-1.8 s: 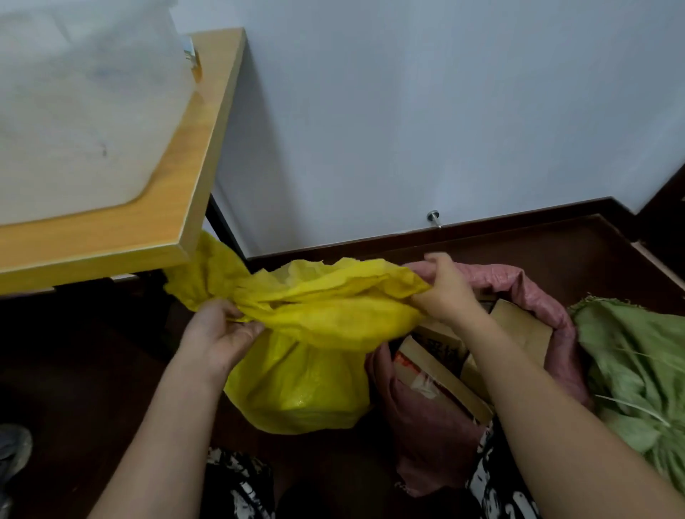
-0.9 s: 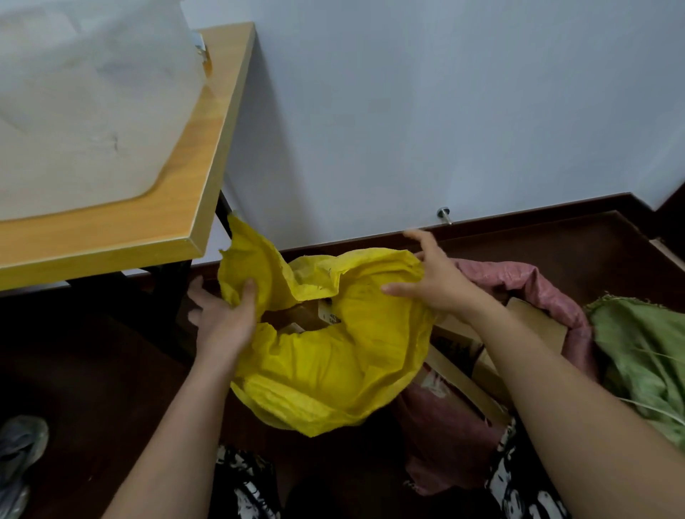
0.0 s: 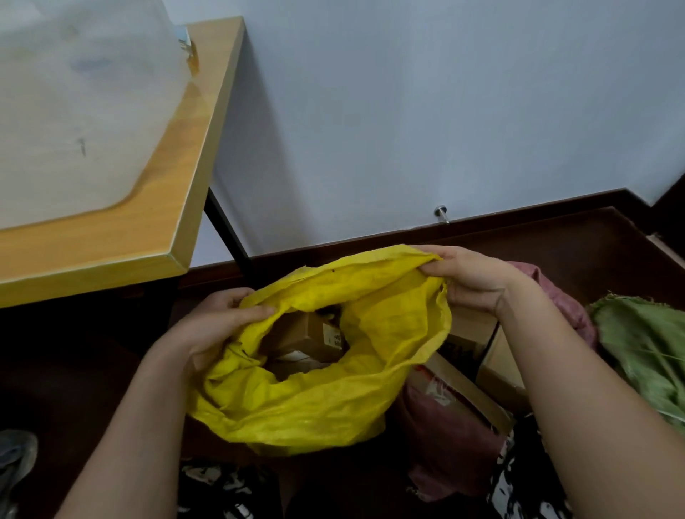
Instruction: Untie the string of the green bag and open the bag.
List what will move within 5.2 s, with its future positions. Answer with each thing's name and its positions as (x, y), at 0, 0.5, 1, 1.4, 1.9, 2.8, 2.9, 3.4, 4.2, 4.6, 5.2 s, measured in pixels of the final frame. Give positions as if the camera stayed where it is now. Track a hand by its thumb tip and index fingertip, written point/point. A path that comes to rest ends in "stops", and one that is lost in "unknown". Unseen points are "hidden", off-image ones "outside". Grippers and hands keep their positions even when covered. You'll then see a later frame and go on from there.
yellow woven sack: (319, 353) (318, 352) (319, 344) (326, 345) (322, 350) (323, 343) (322, 337) (323, 340) (315, 336) (315, 340) (322, 340)
left hand: (284, 312)/(276, 308) (246, 283)/(251, 291) (244, 290)/(252, 300) (274, 325)/(242, 300) (215, 330)/(226, 325) (218, 349)/(227, 344) (215, 353)/(224, 343) (246, 338)/(217, 349) (204, 301)/(223, 302) (218, 294)/(223, 309) (235, 295)/(231, 272)
right hand: (412, 270)/(392, 255) (391, 249)/(399, 258) (414, 260)/(402, 265) (427, 269)/(420, 273) (447, 278)/(430, 281) (454, 289)/(437, 279) (450, 279)/(428, 269) (427, 284)/(435, 283) (424, 254)/(402, 257) (401, 242)/(396, 259) (424, 269)/(408, 277)

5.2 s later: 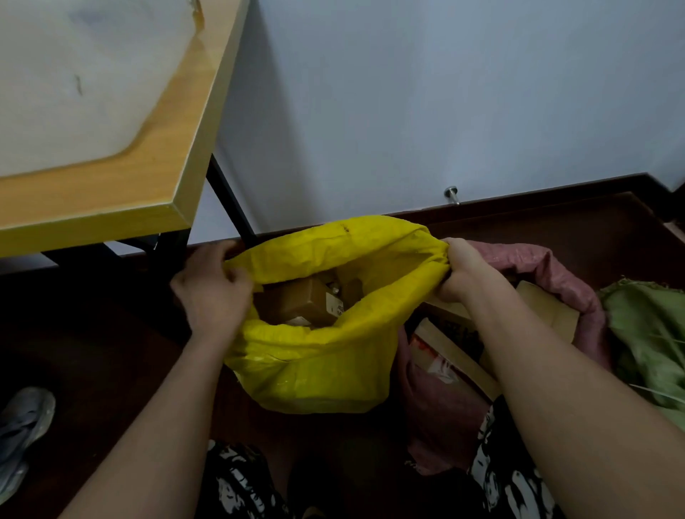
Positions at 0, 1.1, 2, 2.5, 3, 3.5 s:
yellow woven sack: (326, 316) (322, 324) (316, 325) (316, 329) (318, 331) (312, 328)
left hand: (239, 267)/(235, 243) (256, 261)/(261, 251) (269, 234)/(275, 249) (305, 253)/(283, 247) (276, 251)/(279, 258) (278, 250)/(272, 256)
right hand: (432, 247)/(416, 255) (365, 228)/(373, 252) (332, 253)/(339, 242) (351, 229)/(360, 253) (340, 241)/(346, 229) (327, 371)/(316, 359)

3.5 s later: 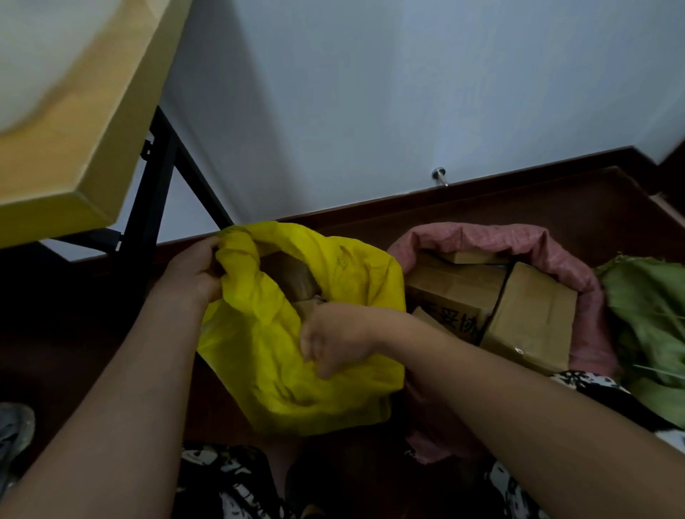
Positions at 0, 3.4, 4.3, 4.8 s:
left hand: (258, 243)/(252, 250) (226, 337)/(202, 397) (228, 355)/(242, 340) unknown
right hand: (318, 372)/(306, 360) (406, 298)/(392, 295) (375, 287)/(412, 271) (404, 295)/(401, 295)

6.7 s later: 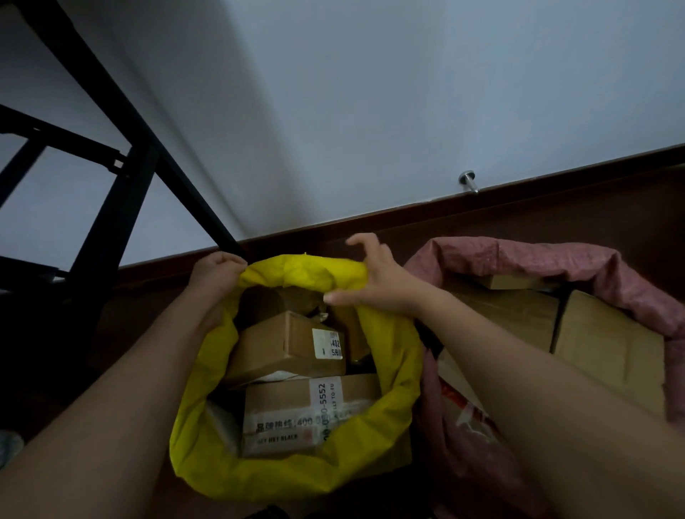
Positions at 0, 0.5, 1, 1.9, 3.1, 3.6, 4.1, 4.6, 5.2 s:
yellow woven sack: (298, 380) (304, 384) (309, 393) (310, 383) (285, 364) (288, 331) (277, 324) (283, 320) (283, 320)
left hand: (245, 267)/(251, 264) (275, 282)/(263, 264) (261, 258)/(261, 262) (221, 284)/(221, 304) (200, 294)/(174, 285) (227, 320)/(199, 302) (233, 397)/(223, 417) (228, 417)/(226, 405) (183, 363)/(176, 376)
right hand: (327, 291)/(345, 244) (351, 248)/(360, 268) (347, 251)/(357, 268) (346, 244)/(357, 260) (343, 310)/(378, 290) (377, 295)/(373, 297) (378, 321)/(394, 318) (399, 301)/(400, 318) (406, 304)/(394, 310)

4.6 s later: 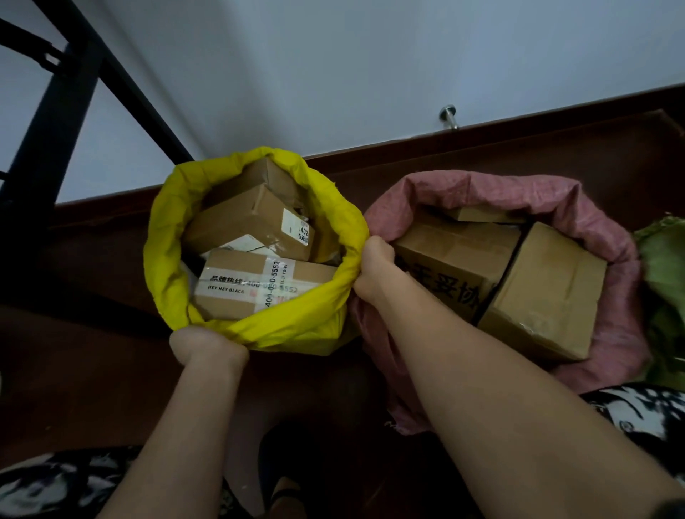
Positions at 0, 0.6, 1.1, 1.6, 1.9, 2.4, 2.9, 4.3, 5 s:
green woven sack: (664, 300) (664, 300) (664, 300) (664, 300) (664, 300) (664, 300) (664, 300) (569, 379) (578, 325)
left hand: (195, 328)/(195, 321) (149, 283)/(144, 297) (177, 232)/(139, 229) (144, 228)/(89, 210) (267, 259)/(289, 263) (279, 282)/(301, 296) (454, 232)/(464, 249) outside outside
right hand: (367, 226)/(368, 245) (374, 229)/(363, 238) (374, 226)/(362, 251) (367, 223)/(374, 236) (313, 238)/(294, 231) (321, 270)/(317, 246) (557, 186)/(535, 181) outside outside

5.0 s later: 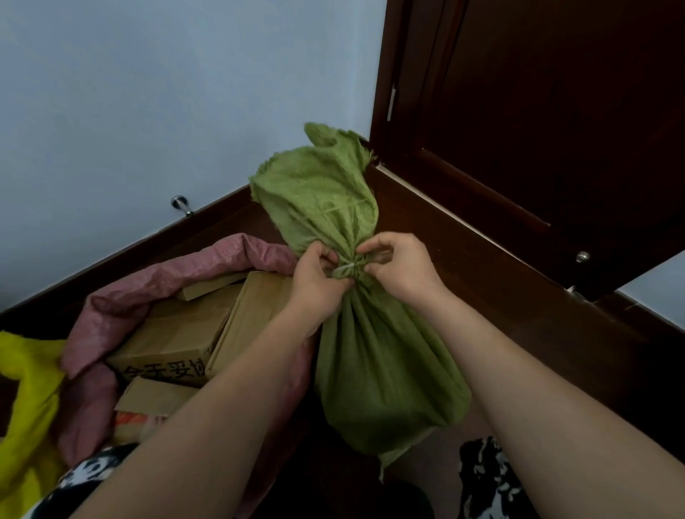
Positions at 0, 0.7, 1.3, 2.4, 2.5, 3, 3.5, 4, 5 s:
green woven sack: (369, 316) (369, 336) (367, 331) stops
white tie string: (348, 266) (329, 282) (334, 276) (339, 270) (341, 267) (335, 268) (339, 263) (335, 265) (334, 260)
left hand: (353, 279)/(338, 262) (323, 298)/(327, 282) (338, 282)/(335, 269) (338, 270)/(341, 265) (338, 268)/(340, 263) (336, 271)/(338, 268) (336, 265)/(338, 265) (335, 267)/(333, 263) (334, 263)/(332, 257)
right hand: (367, 266)/(356, 251) (342, 275)/(341, 275) (345, 273)/(349, 272) (344, 269)/(347, 272) (344, 267)/(348, 269) (340, 266)/(340, 268) (343, 262)/(344, 261) (338, 263)/(338, 263) (339, 256)/(334, 254)

